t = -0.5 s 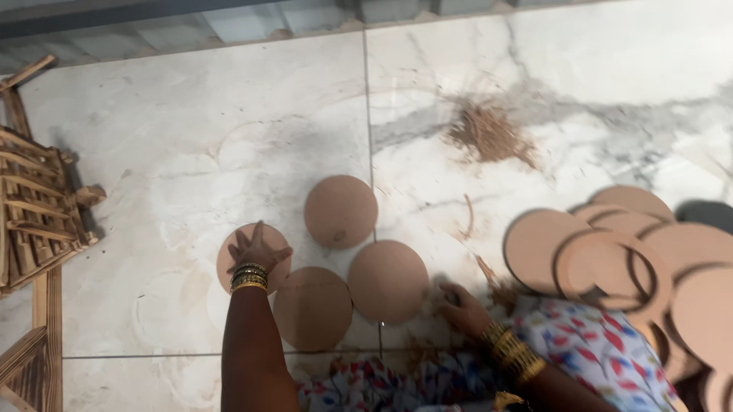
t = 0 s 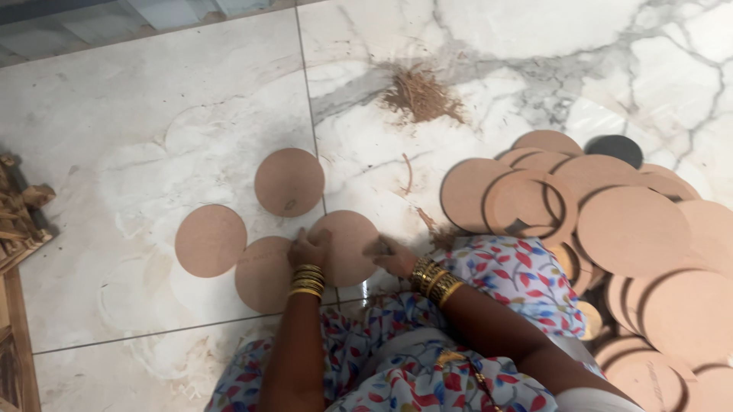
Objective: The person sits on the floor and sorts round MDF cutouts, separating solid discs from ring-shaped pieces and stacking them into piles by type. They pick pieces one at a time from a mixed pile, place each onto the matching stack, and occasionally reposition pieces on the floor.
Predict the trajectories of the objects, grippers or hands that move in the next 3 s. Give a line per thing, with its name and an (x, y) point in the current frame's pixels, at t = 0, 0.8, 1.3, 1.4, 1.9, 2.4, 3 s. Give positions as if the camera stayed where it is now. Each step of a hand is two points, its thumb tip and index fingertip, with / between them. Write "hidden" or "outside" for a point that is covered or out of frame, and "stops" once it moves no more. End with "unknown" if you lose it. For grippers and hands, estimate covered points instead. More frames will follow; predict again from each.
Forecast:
round brown MDF disc: (344, 247) (390, 266) (374, 270) (375, 271) (372, 274) (367, 284) (364, 274)
left hand: (332, 226)/(305, 220) (391, 289)/(379, 275) (375, 295)/(362, 279) (377, 295)/(363, 279) (368, 303)/(359, 298) (368, 305)/(356, 292) (365, 298)/(351, 289)
right hand: (368, 258)/(366, 237) (375, 252)/(367, 244) (346, 274)/(345, 253) (346, 271)/(343, 255) (350, 273)/(338, 263) (378, 241)/(367, 236) (375, 226)/(365, 225)

